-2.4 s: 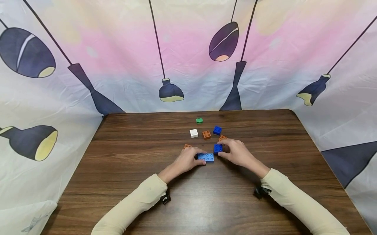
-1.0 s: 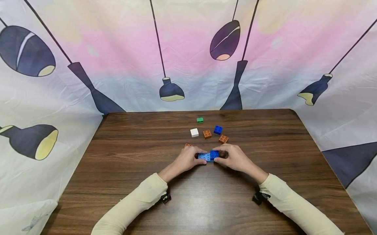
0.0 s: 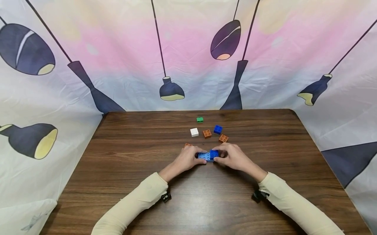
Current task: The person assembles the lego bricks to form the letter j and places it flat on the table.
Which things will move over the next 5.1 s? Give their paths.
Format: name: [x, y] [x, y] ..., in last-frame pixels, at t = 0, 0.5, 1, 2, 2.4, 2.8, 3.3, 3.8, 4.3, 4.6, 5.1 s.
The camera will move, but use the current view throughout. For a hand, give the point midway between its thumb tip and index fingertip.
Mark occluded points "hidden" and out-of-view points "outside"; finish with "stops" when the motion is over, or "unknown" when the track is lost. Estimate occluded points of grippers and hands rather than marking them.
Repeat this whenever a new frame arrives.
orange square lego brick: [188, 145] [188, 145] [188, 145] [188, 145] [188, 145] [188, 145] [188, 145] [188, 148] [191, 148] [195, 149] [197, 153]
left hand: [203, 157] [203, 157] [203, 157] [203, 157] [194, 150] [188, 149] [186, 148] [186, 149] [189, 149] [193, 151] [195, 155]

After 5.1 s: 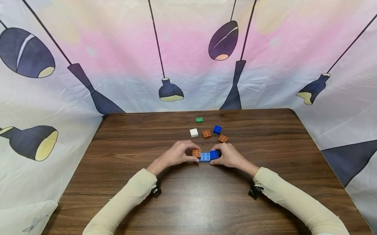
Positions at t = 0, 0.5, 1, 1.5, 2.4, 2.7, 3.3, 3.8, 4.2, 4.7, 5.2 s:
left hand: [195, 155] [195, 157] [196, 157] [196, 158] [196, 157] [197, 155] [207, 156] stops
right hand: [206, 159] [206, 159] [206, 158] [206, 158] [206, 159] [206, 157] [217, 145] [221, 138] [219, 138] stops

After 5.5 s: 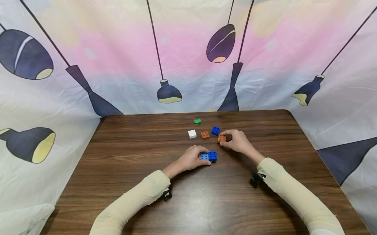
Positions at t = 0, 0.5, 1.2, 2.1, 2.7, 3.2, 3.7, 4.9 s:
orange square lego brick: [221, 139] [221, 139] [217, 142] [214, 149] [213, 152] stops
right hand: [216, 139] [215, 139] [211, 143] [208, 150] [207, 153] stops

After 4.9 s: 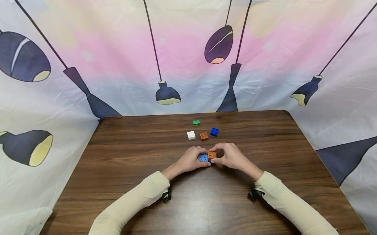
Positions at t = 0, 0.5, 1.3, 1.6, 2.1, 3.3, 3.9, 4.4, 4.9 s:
right hand: [205, 157] [206, 157] [208, 142] [209, 136] [210, 131] [209, 132] [211, 131] [211, 133] [210, 136]

